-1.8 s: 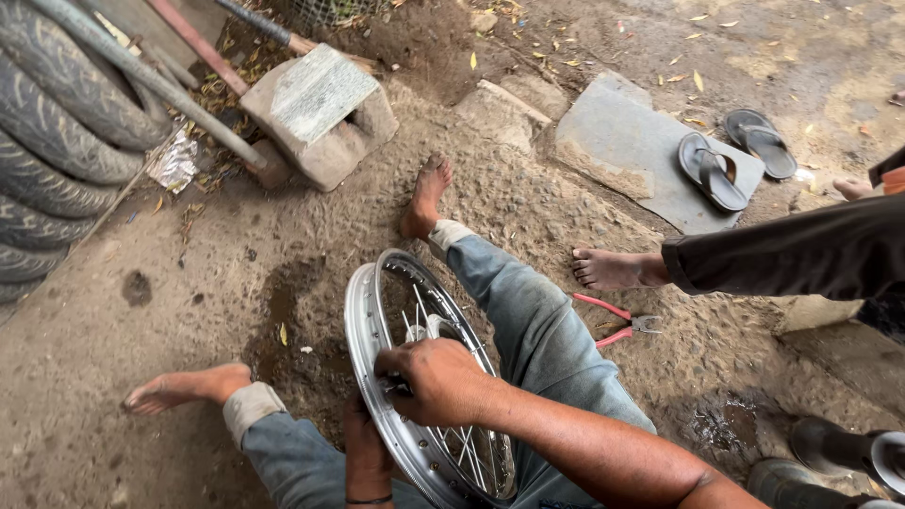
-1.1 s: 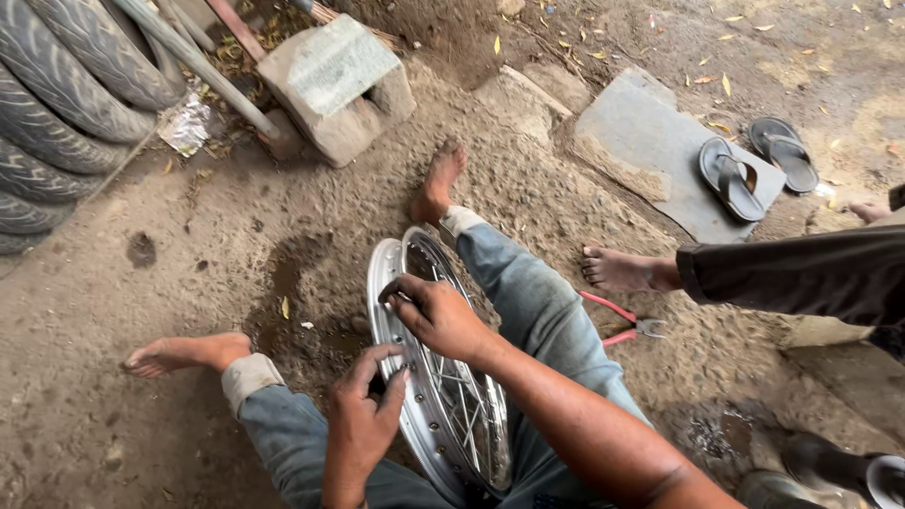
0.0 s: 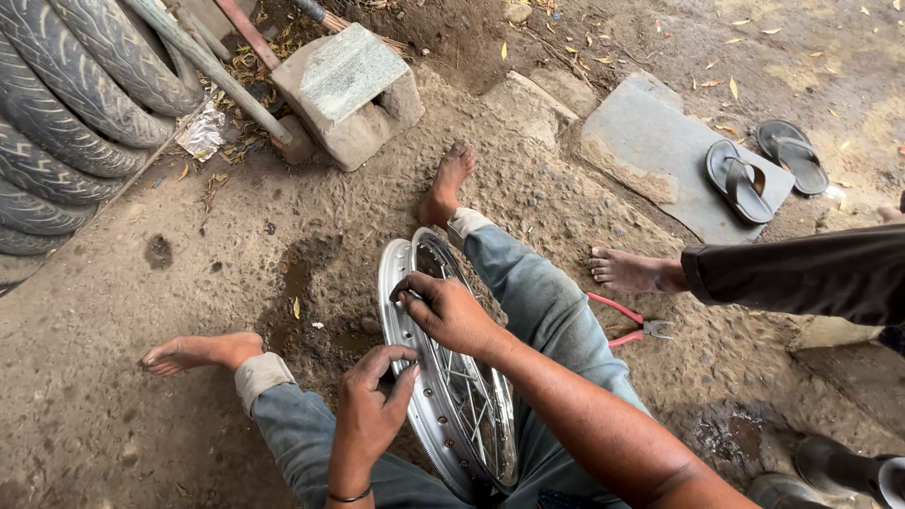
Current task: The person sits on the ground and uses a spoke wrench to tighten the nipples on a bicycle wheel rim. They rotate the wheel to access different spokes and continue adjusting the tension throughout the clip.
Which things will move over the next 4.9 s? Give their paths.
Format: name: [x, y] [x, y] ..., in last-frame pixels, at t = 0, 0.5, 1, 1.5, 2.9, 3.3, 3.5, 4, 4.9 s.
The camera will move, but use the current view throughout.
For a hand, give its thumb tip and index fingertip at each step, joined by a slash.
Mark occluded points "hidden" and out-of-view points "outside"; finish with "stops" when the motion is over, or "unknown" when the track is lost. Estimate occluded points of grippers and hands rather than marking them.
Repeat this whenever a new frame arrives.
dark metal spoke wrench: hidden hidden hidden hidden hidden [456, 338] [458, 334] [451, 337] [429, 320]
left hand: [419, 367]/[411, 353] [416, 370]/[410, 354] [417, 369]/[413, 358] [391, 358]/[398, 354] [414, 386]/[420, 383] [418, 380]/[423, 379] stops
right hand: [402, 299]/[399, 296] [404, 298]/[399, 291] [403, 302]/[401, 297] [410, 365]/[406, 343] [588, 263]/[589, 263] [466, 324]/[458, 327] [466, 318]/[461, 328] [458, 322]/[456, 334] [431, 324]/[439, 327]

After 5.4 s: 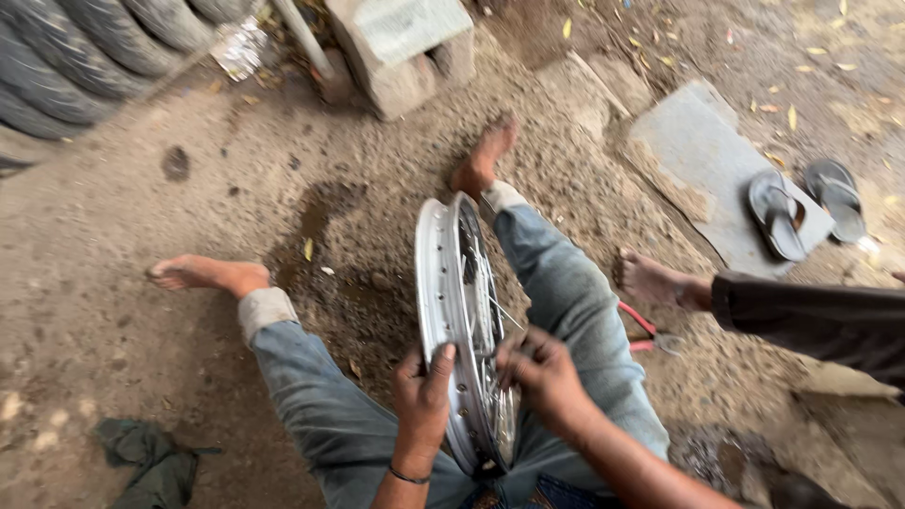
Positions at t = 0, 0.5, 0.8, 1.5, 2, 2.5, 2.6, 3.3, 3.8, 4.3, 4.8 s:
dark metal spoke wrench: [501, 359] [502, 349] [505, 340] [503, 348] [494, 364] [475, 301] [492, 309] hidden hidden hidden hidden
left hand: [445, 348]/[453, 356] [445, 349]/[453, 354] [444, 349]/[453, 357] [444, 352]/[451, 367] [443, 355]/[453, 358] [445, 356]/[451, 346] [441, 359]/[445, 343] [423, 300]/[444, 306] [455, 283]/[458, 272] [447, 273]/[455, 258] [433, 264]/[454, 265]
right hand: [492, 356]/[497, 357] [494, 347]/[498, 346] [488, 341]/[490, 335] [494, 350]/[497, 351] [491, 362]/[494, 360] [474, 304]/[467, 305] [499, 301]/[493, 310] [473, 421]/[489, 423] [470, 394]/[478, 400] stops

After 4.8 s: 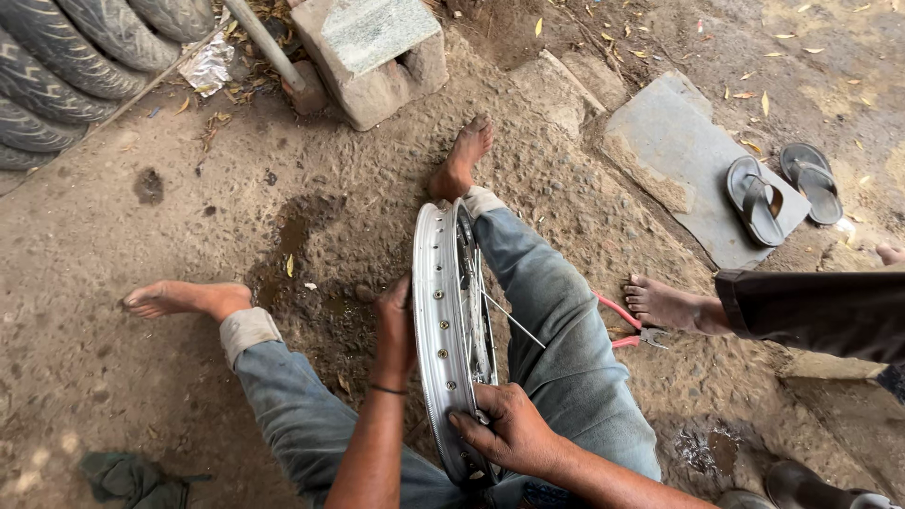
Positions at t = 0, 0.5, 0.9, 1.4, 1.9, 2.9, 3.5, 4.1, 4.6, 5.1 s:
left hand: [411, 280]/[433, 278] [406, 283]/[427, 271] [398, 281]/[427, 279] [402, 281]/[428, 271] [404, 285]/[431, 281] [404, 286]/[424, 289] [430, 304]/[427, 288] [442, 300]/[433, 290] [439, 301]/[431, 291] [437, 307]/[431, 289]

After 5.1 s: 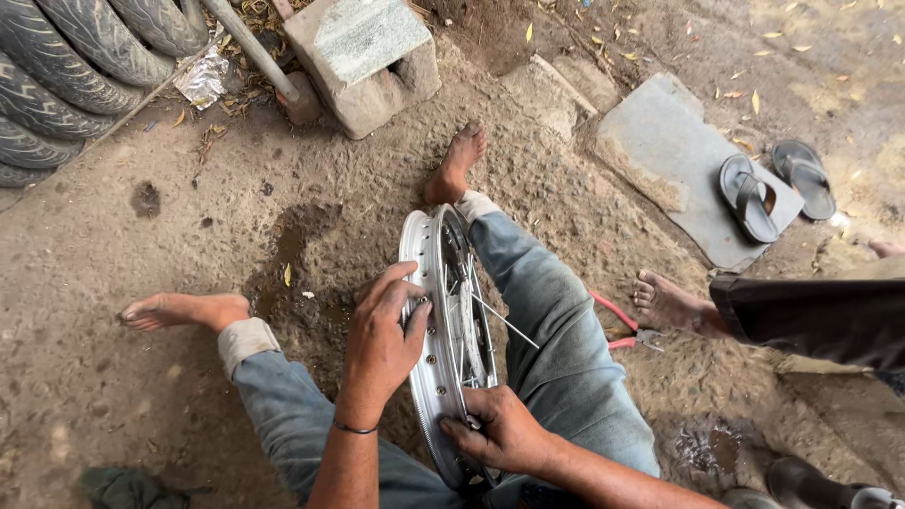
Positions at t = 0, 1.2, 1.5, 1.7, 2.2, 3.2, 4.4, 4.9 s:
dark metal spoke wrench: hidden [456, 326] [578, 259] [590, 289] [561, 302] [474, 340] [485, 343] [483, 288]
left hand: [425, 309]/[419, 292] [427, 307]/[420, 298] [435, 331]/[423, 306] [438, 343]/[442, 331] [434, 321]/[444, 329] [438, 321]/[449, 328] [435, 316]/[447, 313] [400, 330]/[413, 302]
right hand: [449, 428]/[444, 419] [439, 316]/[434, 294] [554, 258]/[556, 249] [582, 283]/[585, 285] [586, 263]/[593, 272] [480, 348]/[480, 345] [476, 342]/[486, 340] [499, 272]/[491, 276]

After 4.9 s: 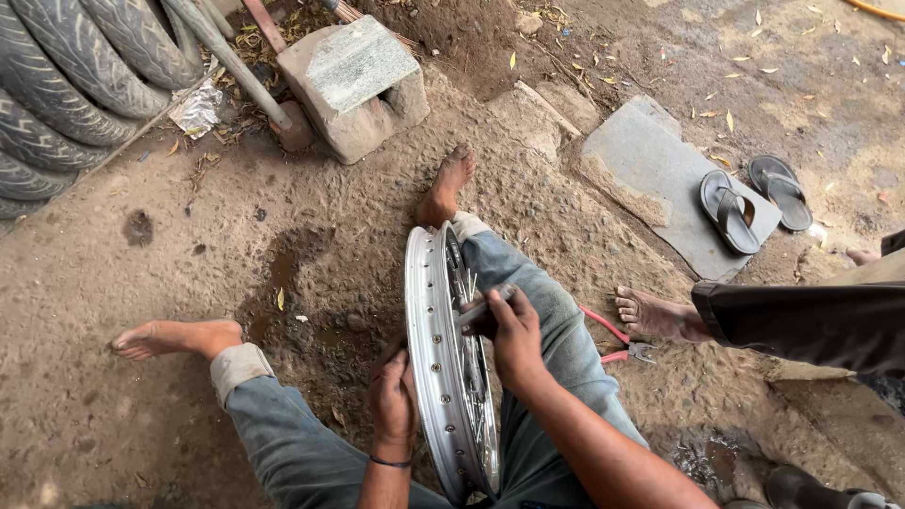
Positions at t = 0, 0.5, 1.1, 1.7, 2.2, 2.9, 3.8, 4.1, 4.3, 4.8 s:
dark metal spoke wrench: [481, 308] [498, 306] [493, 304] [516, 263] [503, 288] [489, 292] stops
left hand: [401, 353]/[413, 324] [429, 339]/[438, 327] [421, 332]/[433, 318] [413, 332]/[423, 313] [413, 326]/[426, 309] [420, 324]/[431, 307] [415, 321]/[423, 298] [410, 320]/[418, 295] [396, 313]/[419, 296] [410, 318]/[418, 295]
right hand: [496, 292]/[489, 296] [501, 295]/[498, 309] [487, 303]/[487, 313] [508, 282]/[498, 269] [486, 291]/[489, 270] [478, 298]/[477, 299] stops

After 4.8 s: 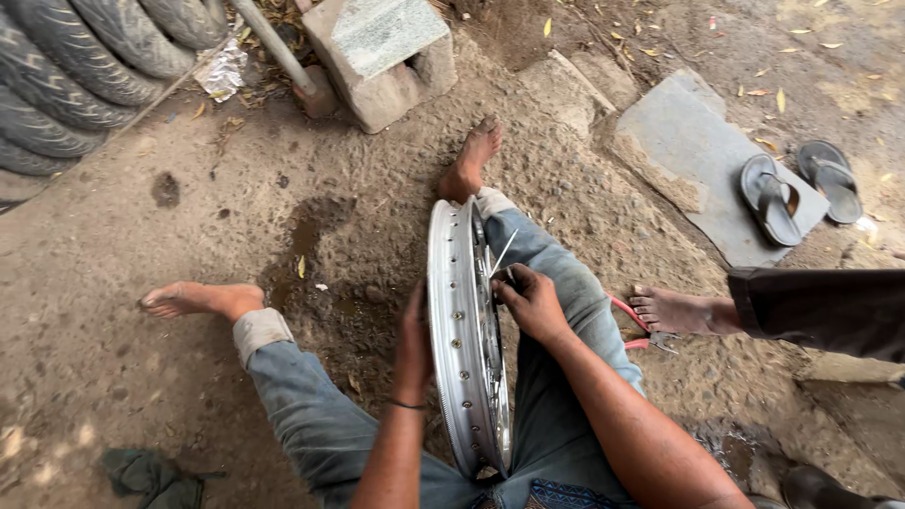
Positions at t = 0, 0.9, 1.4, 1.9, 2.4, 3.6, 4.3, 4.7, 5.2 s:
dark metal spoke wrench: [506, 277] [504, 276] [502, 277] [501, 280] [503, 278] [524, 291] hidden hidden [503, 328]
left hand: [429, 296]/[439, 272] [425, 288]/[442, 270] [433, 294]/[442, 273] [420, 288]/[443, 275] [420, 289]/[444, 281] [497, 320]/[494, 306] [458, 335]/[460, 341] [457, 340]/[459, 357] [458, 339]/[463, 369]
right hand: [495, 283]/[496, 283] [493, 283]/[495, 285] [492, 284]/[496, 286] [493, 285]/[499, 286] [492, 284]/[497, 286] [520, 280]/[506, 292] [590, 305]/[586, 307] [621, 293]/[617, 290] [518, 307]/[499, 322]

